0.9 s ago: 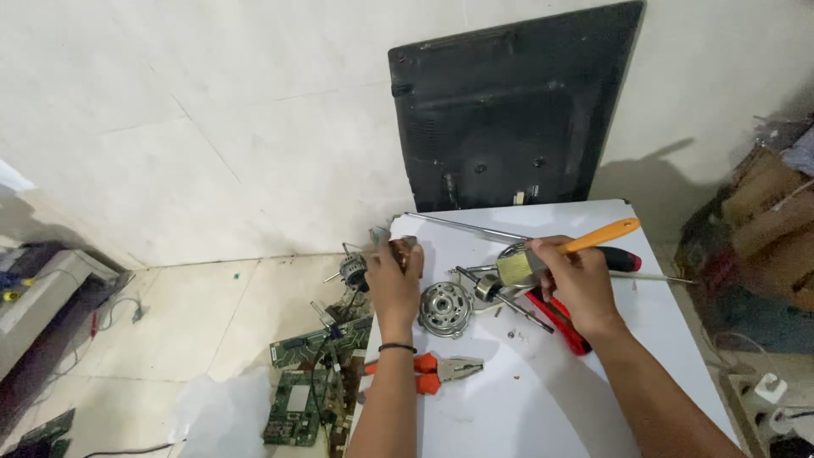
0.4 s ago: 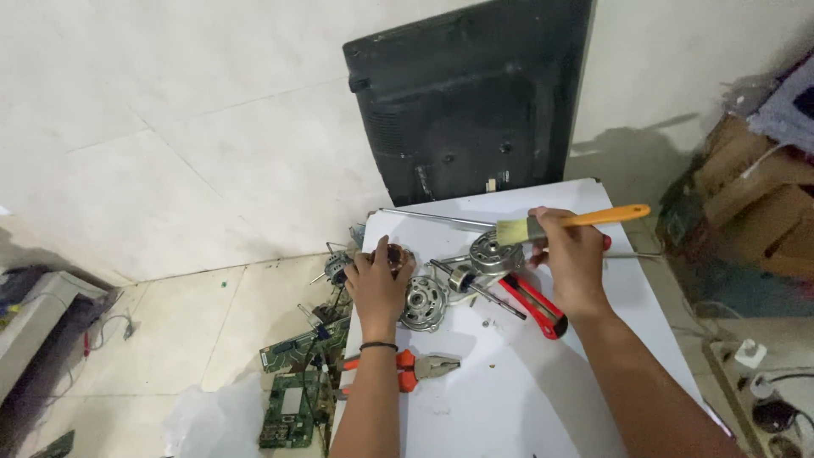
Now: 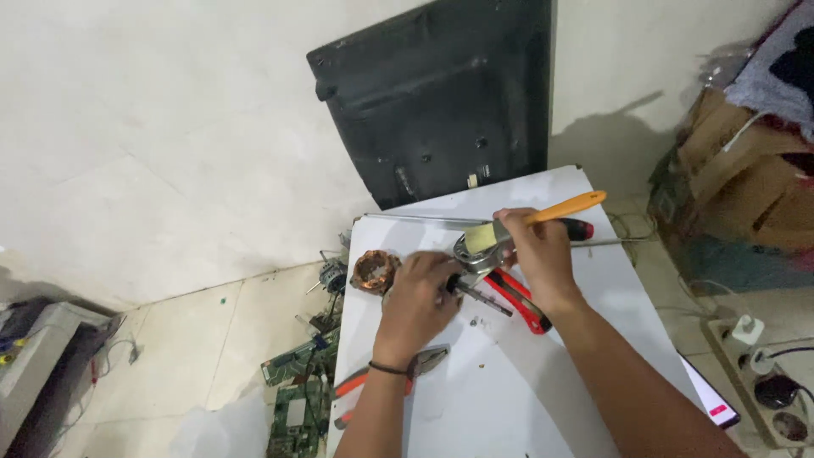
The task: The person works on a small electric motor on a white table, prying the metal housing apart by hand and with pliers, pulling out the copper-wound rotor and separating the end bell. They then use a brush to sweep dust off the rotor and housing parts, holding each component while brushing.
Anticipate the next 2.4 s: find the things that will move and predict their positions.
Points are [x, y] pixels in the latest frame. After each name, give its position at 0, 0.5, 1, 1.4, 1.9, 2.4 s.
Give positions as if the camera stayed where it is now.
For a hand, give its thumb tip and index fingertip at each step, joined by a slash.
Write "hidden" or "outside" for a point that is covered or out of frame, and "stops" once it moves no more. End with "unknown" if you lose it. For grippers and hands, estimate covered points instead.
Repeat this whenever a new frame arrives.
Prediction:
orange-handled paintbrush: [530, 219] [533, 209] [511, 223] [493, 235] stops
metal rotor with shaft: [455, 284] [444, 274] [410, 258] [412, 262] [421, 266] [418, 267]
left hand: [457, 296]/[460, 263] [447, 282]/[448, 268] [411, 255]/[411, 252] [408, 252]/[413, 247] [422, 256]/[423, 251] [411, 251]/[415, 249]
right hand: [506, 212]/[495, 214] [509, 204]/[494, 207] [475, 226]/[471, 218] [463, 238]/[457, 232] stops

